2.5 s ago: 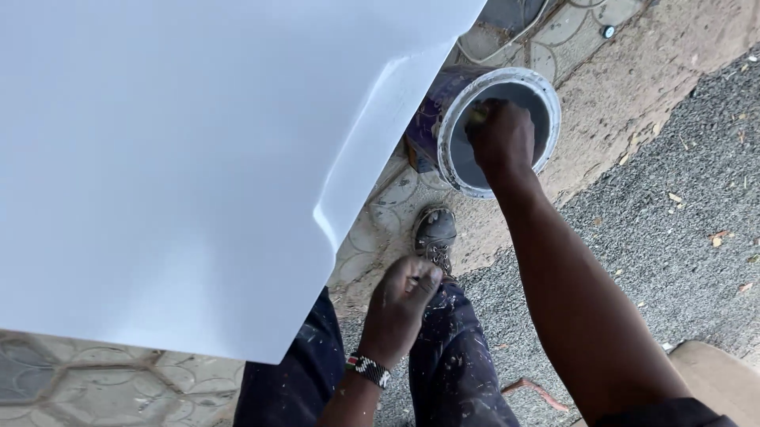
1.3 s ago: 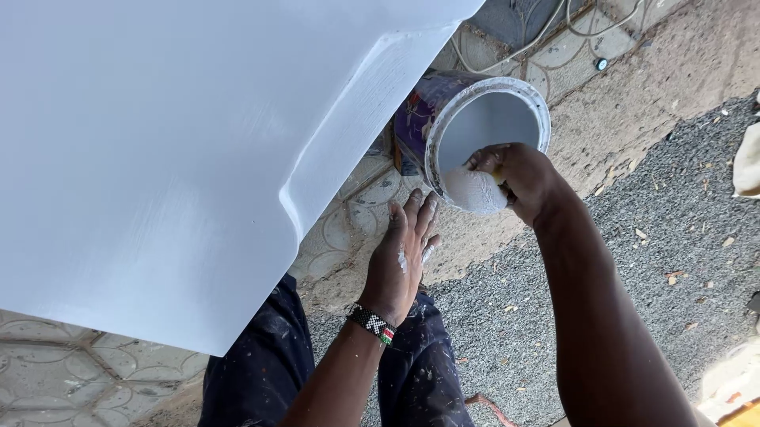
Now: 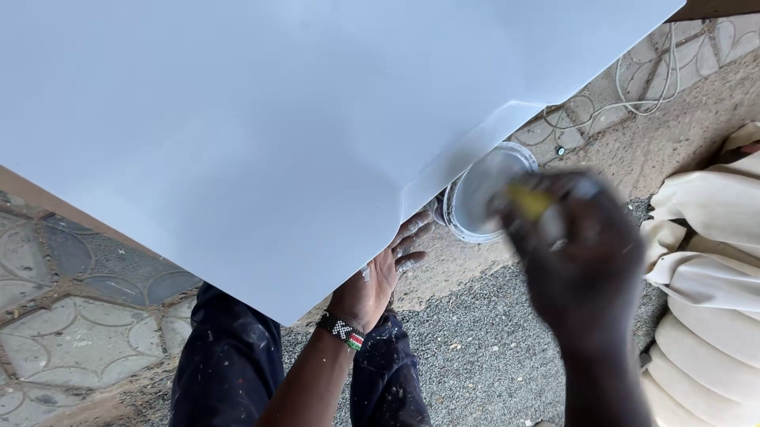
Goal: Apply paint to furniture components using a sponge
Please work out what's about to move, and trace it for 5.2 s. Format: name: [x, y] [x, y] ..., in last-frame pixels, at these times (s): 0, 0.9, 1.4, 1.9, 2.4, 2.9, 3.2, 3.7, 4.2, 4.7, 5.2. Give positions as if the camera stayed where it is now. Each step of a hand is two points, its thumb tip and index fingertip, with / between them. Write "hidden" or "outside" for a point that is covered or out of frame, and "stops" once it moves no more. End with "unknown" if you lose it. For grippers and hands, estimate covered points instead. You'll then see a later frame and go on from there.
paint-soaked sponge with yellow grip: [511, 196] [399, 343] [569, 181] [476, 177] [468, 194] [472, 210] [480, 219] [473, 205] [471, 206] [480, 183] [466, 193]
left hand: [378, 225]/[414, 207] [371, 234]/[407, 230] [410, 215]/[433, 206] [429, 220]/[433, 211] [432, 221]/[433, 213] [445, 219]/[438, 208] [441, 220]/[438, 211] [434, 220]/[438, 211] [434, 218]/[439, 211] [431, 218]/[433, 212] [430, 217]/[431, 211]
right hand: [503, 200]/[527, 197] [407, 344]/[400, 305] [579, 185]/[590, 170] [473, 186]/[476, 176] [481, 177]/[474, 184] [471, 196]/[468, 194] [479, 197]/[475, 197] [484, 199]/[476, 191] [475, 205]/[471, 198] [476, 191]/[480, 178] [478, 179]/[480, 178]

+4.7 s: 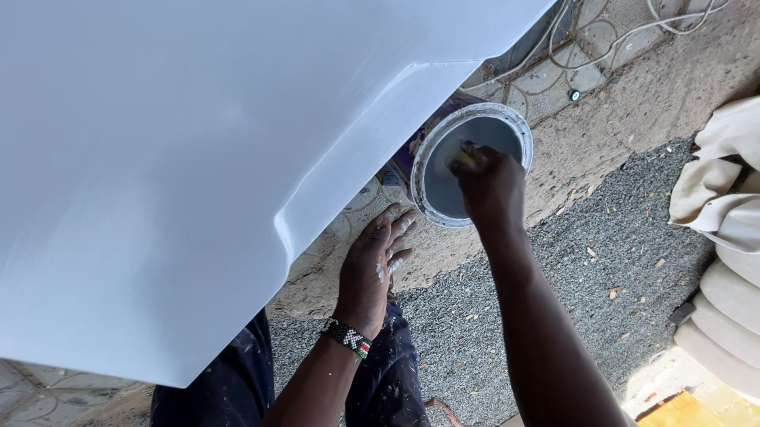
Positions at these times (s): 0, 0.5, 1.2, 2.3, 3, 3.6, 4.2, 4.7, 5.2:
paint-soaked sponge with yellow grip: [458, 158] [450, 167] [461, 192] [485, 191] [473, 112] [452, 125] [505, 150] [341, 292] [443, 136]
left hand: [387, 217]/[399, 202] [384, 216]/[397, 201] [384, 213]/[396, 198] [315, 236]/[356, 193] [288, 239]/[322, 200] [297, 246]/[332, 203] [311, 240]/[365, 215] [325, 241]/[349, 206] [331, 236]/[379, 210]
right hand: [454, 169]/[459, 151] [461, 151]/[465, 147] [466, 163]/[462, 175] [480, 194]/[530, 166] [455, 97]/[492, 68] [434, 105]/[465, 84] [512, 124]/[550, 130] [313, 314]/[337, 271] [437, 105]/[478, 117]

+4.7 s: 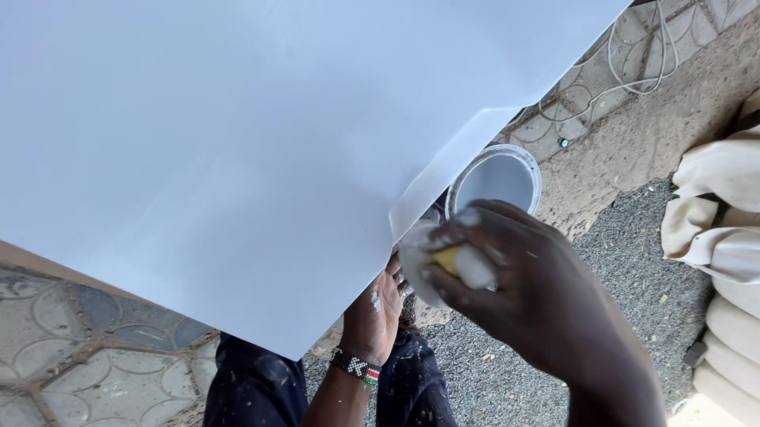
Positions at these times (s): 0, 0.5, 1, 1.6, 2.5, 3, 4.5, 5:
paint-soaked sponge with yellow grip: [436, 260] [497, 155] [609, 55] [400, 188] [240, 326] hidden [553, 210] [503, 153]
left hand: [381, 253]/[397, 227] [392, 246]/[423, 229] [369, 254]/[419, 229] [384, 261]/[424, 233] outside [327, 406]/outside [419, 299]/[435, 318] [409, 287]/[431, 287]
right hand: [419, 274]/[429, 247] [492, 135]/[520, 141] [610, 35]/[674, 37] [421, 205]/[411, 191] [242, 379]/[238, 332] unknown

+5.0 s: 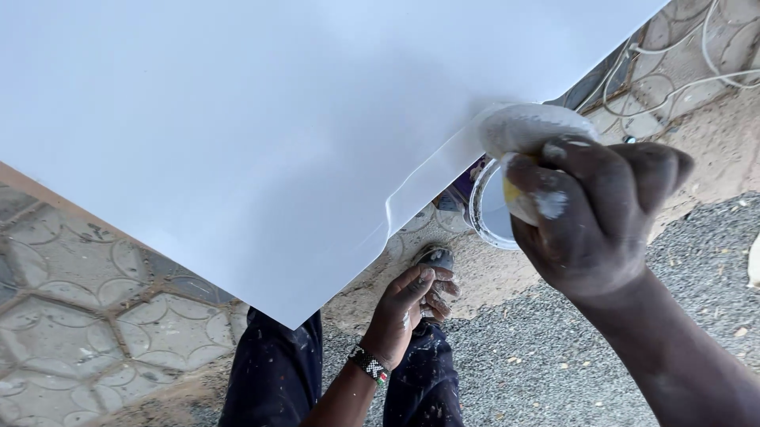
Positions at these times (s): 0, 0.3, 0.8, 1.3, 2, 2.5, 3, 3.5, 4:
paint-soaked sponge with yellow grip: [528, 140] [577, 116] [544, 197] [505, 172] [509, 202] [510, 218] [506, 221] [510, 199] [509, 206]
left hand: [429, 271]/[452, 275] [415, 266]/[442, 265] [415, 259]/[443, 257] [444, 256]/[461, 242] [462, 235]/[464, 212] [460, 228]/[461, 206] [461, 229]/[462, 210] [459, 230]/[462, 212] [434, 222]/[456, 212]
right hand: [527, 150]/[515, 169] [588, 131]/[559, 137] [548, 194]/[575, 183] [497, 183]/[503, 177] [526, 191]/[515, 189] [511, 202]/[509, 204] [504, 198]/[497, 198] [516, 188]/[515, 187] [519, 204]/[516, 196]

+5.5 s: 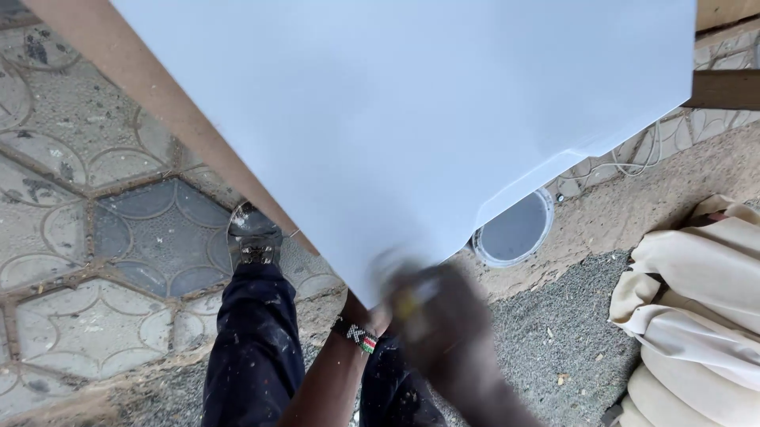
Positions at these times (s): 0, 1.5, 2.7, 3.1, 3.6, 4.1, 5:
paint-soaked sponge with yellow grip: [399, 285] [483, 215] [497, 248] [515, 252] [582, 252] [508, 130] [335, 240]
left hand: [408, 244]/[422, 227] [473, 250]/[464, 233] [472, 249]/[465, 234] [476, 255]/[469, 240] [482, 289]/[473, 328] [434, 31]/[395, 46] outside/[378, 21]
right hand: [425, 289]/[426, 276] [482, 221]/[480, 221] [504, 237]/[494, 235] [519, 236]/[513, 232] [603, 265]/[578, 227] [506, 135]/[513, 134] [335, 258]/[323, 264]

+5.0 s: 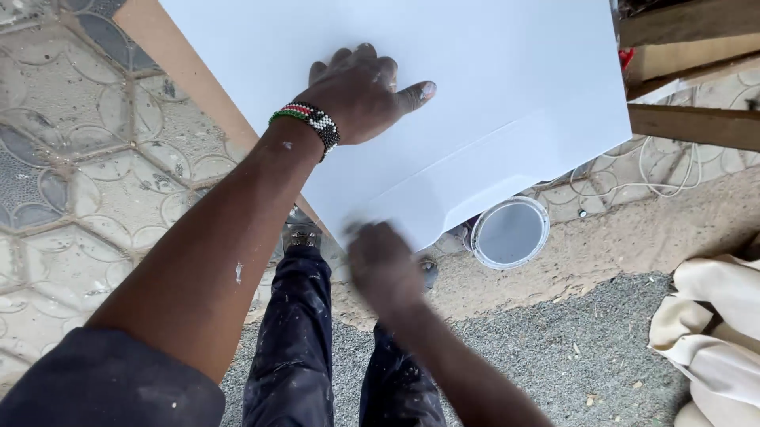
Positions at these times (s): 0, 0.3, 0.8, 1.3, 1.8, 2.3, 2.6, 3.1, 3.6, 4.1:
paint-soaked sponge with yellow grip: [359, 231] [651, 79] [411, 190] [310, 240] [503, 136] [651, 56] [283, 244] [420, 238] [506, 234] [495, 226]
left hand: [429, 84]/[388, 90] [422, 85]/[383, 100] [424, 80]/[386, 97] [425, 67]/[390, 100] [423, 57]/[387, 96] [424, 60]/[386, 100] [422, 65]/[383, 98] [426, 86]/[392, 120] [472, 294]/[473, 297] [477, 268]/[470, 251]
right hand: [356, 244]/[349, 248] [631, 91]/[625, 87] [427, 201]/[424, 206] [330, 248]/[332, 246] [489, 149]/[494, 136] [596, 86]/[594, 92] [294, 250]/[295, 252] unknown

